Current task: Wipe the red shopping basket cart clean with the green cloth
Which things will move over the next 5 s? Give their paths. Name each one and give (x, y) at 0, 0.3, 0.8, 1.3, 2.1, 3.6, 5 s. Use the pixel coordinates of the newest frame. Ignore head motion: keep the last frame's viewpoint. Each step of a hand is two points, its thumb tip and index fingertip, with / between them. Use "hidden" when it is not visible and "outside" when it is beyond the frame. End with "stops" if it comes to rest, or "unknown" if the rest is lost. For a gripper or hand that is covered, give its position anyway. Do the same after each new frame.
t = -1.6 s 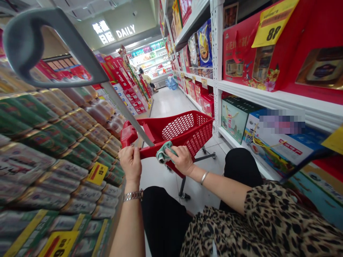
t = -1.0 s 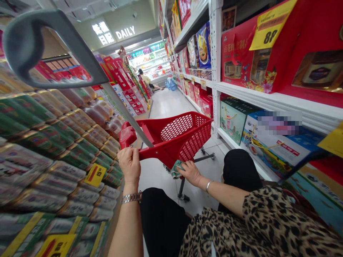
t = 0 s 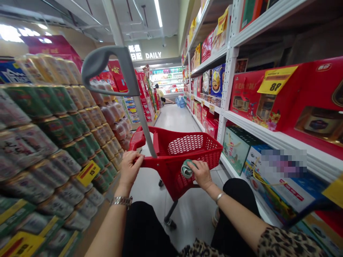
red shopping basket cart: (178, 156) (181, 156) (184, 156) (182, 156) (183, 154) (192, 148) (194, 145)
green cloth: (187, 169) (190, 168) (179, 163) (209, 158) (233, 151) (206, 154) (231, 162)
left hand: (138, 157)/(138, 163) (141, 153)/(139, 160) (140, 154)/(138, 159) (142, 152)/(139, 158) (144, 149)/(141, 153) (157, 140)/(154, 145) (161, 131)/(159, 134)
right hand: (189, 168)/(182, 165) (194, 169)/(186, 164) (183, 164)/(174, 159) (212, 162)/(204, 153) (235, 157)/(228, 150) (208, 155)/(201, 150) (236, 166)/(226, 156)

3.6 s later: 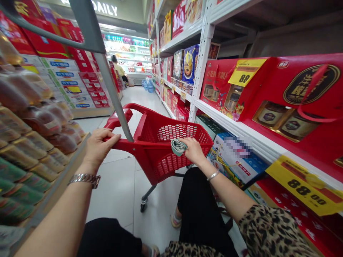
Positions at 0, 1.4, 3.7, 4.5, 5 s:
red shopping basket cart: (163, 143) (166, 138) (158, 140) (157, 137) (158, 139)
green cloth: (178, 147) (201, 153) (189, 154) (173, 153) (169, 153)
left hand: (115, 137)/(110, 144) (123, 124)/(119, 127) unknown
right hand: (181, 149)/(173, 144) (205, 156)/(197, 147) (192, 159)/(184, 151) (174, 152)/(169, 149) (171, 151)/(165, 149)

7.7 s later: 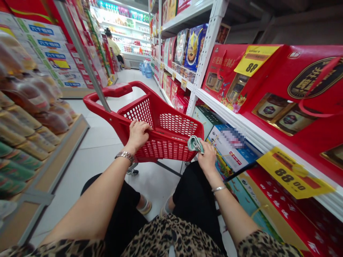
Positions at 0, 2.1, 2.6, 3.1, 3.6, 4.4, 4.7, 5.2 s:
red shopping basket cart: (153, 130) (149, 130) (155, 130) (162, 130) (165, 128) (163, 128) (162, 128) (161, 131)
green cloth: (195, 144) (190, 141) (184, 147) (151, 170) (156, 168) (149, 168) (169, 169) (182, 151)
left hand: (142, 135)/(148, 134) (138, 132)/(122, 123) unknown
right hand: (197, 153)/(194, 142) (193, 148)/(187, 139) (189, 155)/(181, 146) (153, 172)/(146, 171) (157, 169)/(153, 168) (148, 168)/(145, 166) (170, 169)/(165, 166) (187, 155)/(180, 144)

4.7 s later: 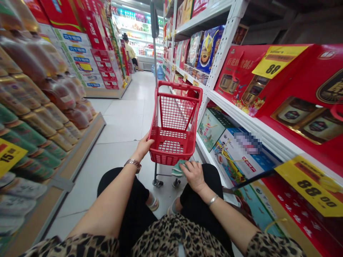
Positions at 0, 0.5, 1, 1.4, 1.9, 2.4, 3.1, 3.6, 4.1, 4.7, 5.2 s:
red shopping basket cart: (173, 128) (172, 131) (168, 135) (169, 134) (170, 135) (171, 135) (164, 134) (166, 132) stops
green cloth: (178, 169) (193, 152) (180, 165) (184, 149) (181, 165) (181, 156) (161, 159) (167, 149) (188, 131) (170, 153) (167, 156)
left hand: (149, 143)/(151, 132) (149, 143)/(151, 133) (142, 143)/(143, 135) (142, 143)/(142, 136) (143, 142)/(142, 136) (142, 140)/(140, 135) (138, 149)/(143, 145) (139, 151)/(146, 146) (141, 151)/(149, 148) (139, 152)/(123, 144) (136, 150)/(123, 142)
right hand: (180, 169)/(175, 166) (197, 156)/(191, 145) (185, 166)/(179, 158) (188, 150)/(183, 142) (188, 165)/(181, 156) (185, 164)/(180, 153) (168, 162)/(160, 155) (171, 149)/(163, 144) (191, 137)/(184, 131) (178, 158)/(167, 150) (171, 154)/(162, 152)

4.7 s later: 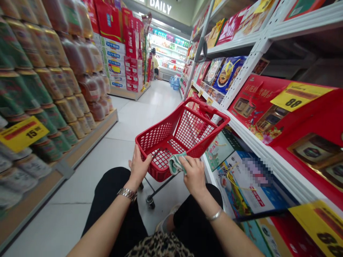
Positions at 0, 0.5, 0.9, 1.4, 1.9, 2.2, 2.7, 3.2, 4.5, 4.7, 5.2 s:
green cloth: (176, 164) (173, 166) (193, 150) (183, 160) (179, 160) (212, 132) (213, 129) (199, 138) (162, 167) (154, 174) (182, 162)
left hand: (146, 155)/(133, 144) (144, 153)/(133, 143) (142, 153)/(132, 143) (142, 153)/(130, 143) (141, 154)/(130, 144) (141, 155)/(130, 145) (141, 155)/(130, 146) (139, 156)/(129, 146) (135, 156)/(125, 147) stops
right hand: (183, 170)/(173, 160) (177, 165)/(169, 161) (196, 154)/(189, 146) (188, 166)/(180, 156) (187, 162)/(177, 154) (215, 138)/(213, 129) (215, 134)/(210, 128) (202, 147)/(196, 137) (168, 179)/(158, 163) (161, 184)/(150, 172) (189, 170)/(179, 156)

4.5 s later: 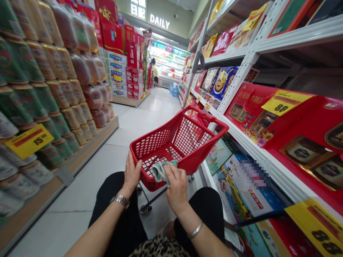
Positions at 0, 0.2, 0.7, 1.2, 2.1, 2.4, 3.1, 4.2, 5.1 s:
green cloth: (162, 171) (155, 178) (181, 165) (212, 133) (185, 153) (177, 160) (159, 186) (204, 152) (175, 174)
right hand: (168, 183)/(159, 167) (162, 188)/(151, 176) (189, 173)/(178, 159) (215, 142)/(212, 132) (190, 163)/(184, 151) (181, 171)/(174, 157) (167, 191)/(158, 179) (202, 161)/(201, 150) (174, 188)/(169, 173)

